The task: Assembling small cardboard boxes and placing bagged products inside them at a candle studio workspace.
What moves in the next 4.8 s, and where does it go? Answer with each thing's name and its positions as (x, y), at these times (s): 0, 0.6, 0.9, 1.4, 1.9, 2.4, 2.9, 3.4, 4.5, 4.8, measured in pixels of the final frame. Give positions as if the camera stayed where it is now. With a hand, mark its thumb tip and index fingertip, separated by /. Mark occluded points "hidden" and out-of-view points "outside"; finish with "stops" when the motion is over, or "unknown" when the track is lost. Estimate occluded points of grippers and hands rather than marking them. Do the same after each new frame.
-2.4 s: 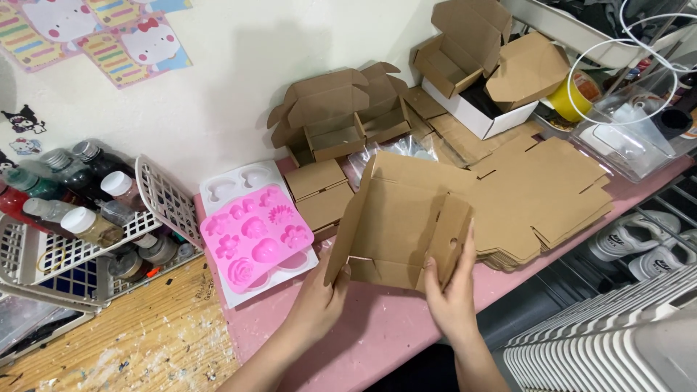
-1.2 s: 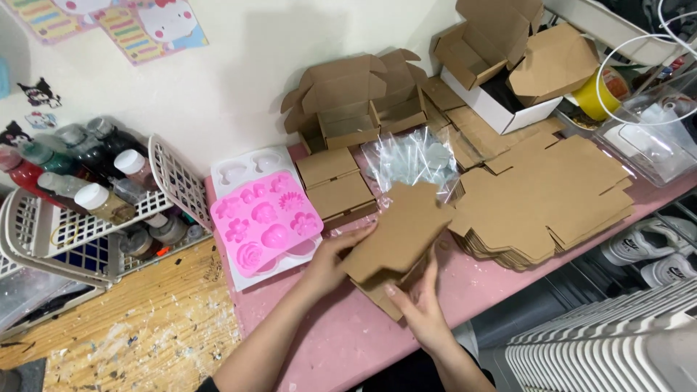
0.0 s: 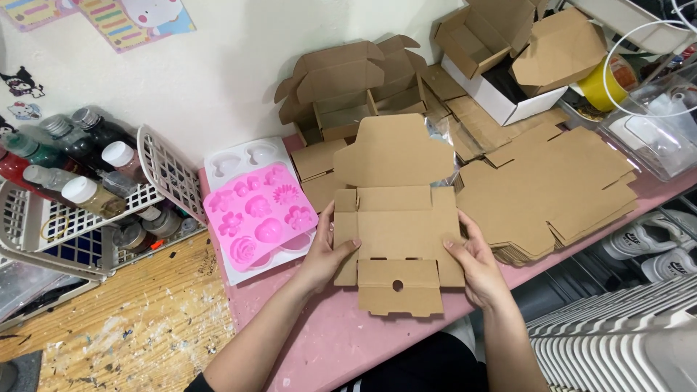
small brown cardboard mailer box: (396, 231) (400, 237) (404, 241) (403, 243) (400, 244) (390, 251) (393, 244) (389, 239) (394, 241) (393, 251)
left hand: (358, 242)/(337, 200) (359, 245)/(341, 206) (360, 249)/(351, 208) (364, 254)/(352, 210) (361, 253)/(349, 210) (370, 267)/(347, 213) (364, 292)/(355, 265) (352, 276)/(346, 262) (371, 268)/(365, 234) (381, 278)/(372, 225)
right hand: (447, 244)/(452, 209) (454, 240)/(456, 208) (470, 338)/(472, 210) (440, 311)/(449, 264) (437, 278)/(450, 248) (402, 277)/(403, 246) (412, 273)/(409, 233) (413, 278)/(410, 258) (410, 285)/(412, 256) (402, 283)/(407, 223)

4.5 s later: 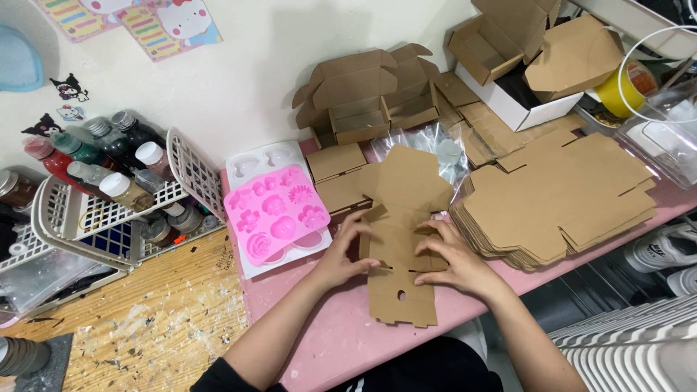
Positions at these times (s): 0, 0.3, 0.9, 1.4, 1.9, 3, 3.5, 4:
small brown cardboard mailer box: (401, 242) (400, 251) (401, 255) (406, 254) (408, 256) (407, 256) (406, 255) (406, 251)
left hand: (379, 267)/(373, 234) (388, 277)/(381, 226) (389, 281)/(387, 232) (390, 279)/(390, 238) (396, 282)/(393, 235) (420, 287)/(417, 238) (421, 272)/(411, 225) (385, 245)/(393, 256)
right hand: (416, 285)/(419, 256) (408, 283)/(414, 224) (406, 281)/(418, 230) (449, 298)/(459, 234) (436, 282)/(444, 233) (452, 364)/(436, 287) (429, 334)/(427, 290) (430, 274)/(433, 268)

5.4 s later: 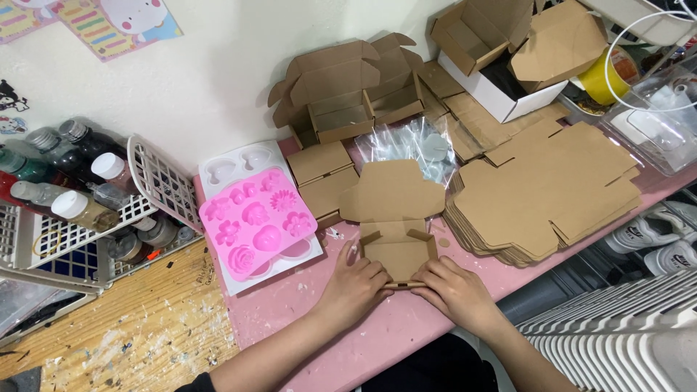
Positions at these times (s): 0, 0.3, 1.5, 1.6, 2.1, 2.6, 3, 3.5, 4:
small brown cardboard mailer box: (396, 248) (395, 248) (400, 260) (400, 260) (400, 261) (395, 253) (386, 244) (377, 239) (384, 247)
left hand: (389, 295)/(382, 284) (390, 292)/(381, 282) (394, 302)/(382, 239) (391, 302)/(380, 240) (389, 303)/(382, 243) (394, 290)/(359, 228) (385, 280)/(323, 215) (385, 273)/(331, 215) (384, 279)/(344, 226)
right hand: (415, 291)/(416, 281) (414, 289)/(421, 281) (413, 306)/(415, 236) (420, 295)/(427, 233) (422, 226)/(436, 171) (433, 222)/(432, 213) (423, 211)/(423, 189) (405, 216)/(401, 205) (417, 213)/(406, 198)

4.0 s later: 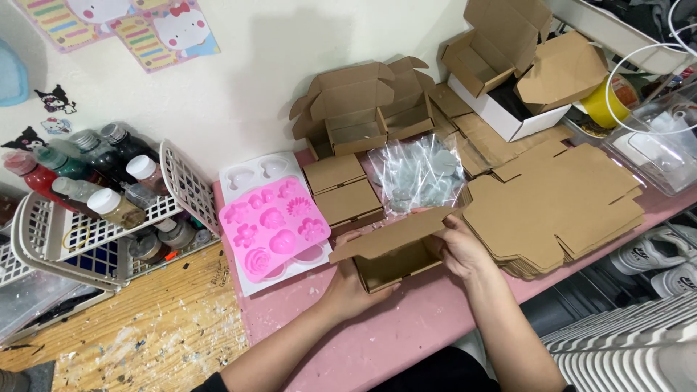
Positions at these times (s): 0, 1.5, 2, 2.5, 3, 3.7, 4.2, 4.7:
small brown cardboard mailer box: (396, 255) (362, 219) (342, 210) (340, 209) (369, 231) (398, 251) stops
clear bag with small grey candles: hidden hidden hidden (428, 199) (424, 217) (432, 244) (425, 248) (409, 250)
left hand: (395, 285)/(360, 232) (368, 249)/(333, 215) (356, 238)/(310, 219) (355, 235)/(306, 214) (385, 261)/(335, 216) (396, 287)/(355, 223) (395, 291)/(353, 225) (394, 291)/(343, 223)
right hand: (428, 224)/(418, 210) (442, 216)/(426, 194) (424, 204)/(436, 184) (416, 188)/(422, 185) (446, 214)/(456, 204) (445, 246)/(457, 231) (438, 248)/(442, 235) (420, 251)/(446, 211)

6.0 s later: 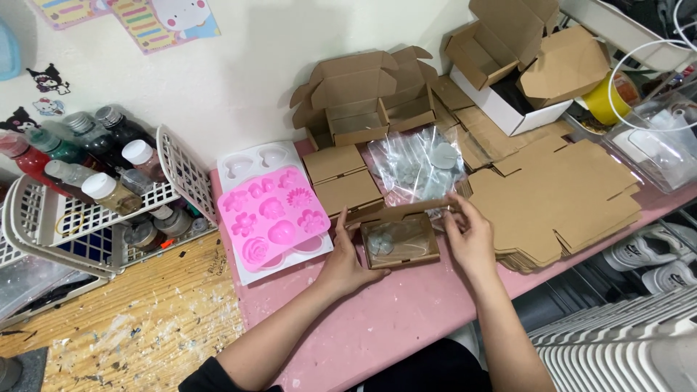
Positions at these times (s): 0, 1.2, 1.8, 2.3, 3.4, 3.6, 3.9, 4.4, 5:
small brown cardboard mailer box: (400, 237) (404, 240) (403, 247) stops
left hand: (388, 274)/(340, 207) (388, 273)/(364, 212) (378, 277)/(382, 226) (390, 294)/(383, 229) (384, 277)/(390, 232) (385, 284)/(389, 230) (385, 282)/(385, 228) (398, 275)/(384, 226) (396, 266)/(383, 227)
right hand: (444, 216)/(447, 194) (435, 227)/(440, 220) (432, 267)/(430, 235) (423, 294)/(421, 242) (428, 265)/(394, 257) (430, 256)/(393, 253) (426, 258)/(393, 252) (415, 279)/(397, 245) (413, 269)/(409, 232)

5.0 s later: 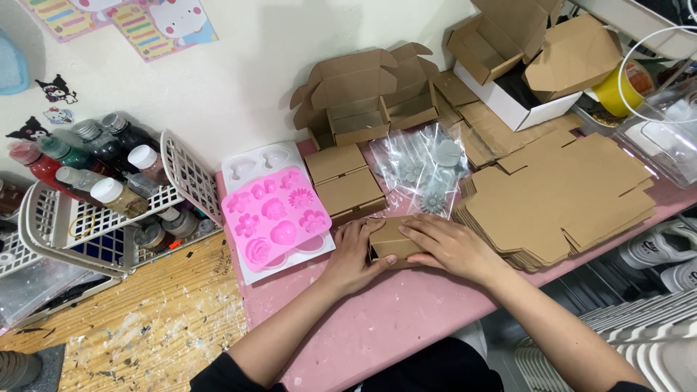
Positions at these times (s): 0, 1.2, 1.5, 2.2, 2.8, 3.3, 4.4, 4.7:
small brown cardboard mailer box: (401, 242) (405, 240) (406, 239) (408, 238) (413, 243) (356, 173) (336, 153) (336, 153)
left hand: (394, 260)/(381, 221) (398, 274)/(374, 214) (398, 272)/(375, 214) (396, 275)/(382, 215) (390, 255)/(375, 214) (351, 211)/(321, 163) (382, 200)/(370, 165) (400, 223)/(393, 195)
right hand: (410, 262)/(406, 225) (407, 259)/(394, 224) (406, 254)/(391, 225) (429, 251)/(433, 211) (426, 267)/(442, 210) (362, 191)/(379, 145) (411, 207)/(415, 184) (485, 239)/(508, 215)

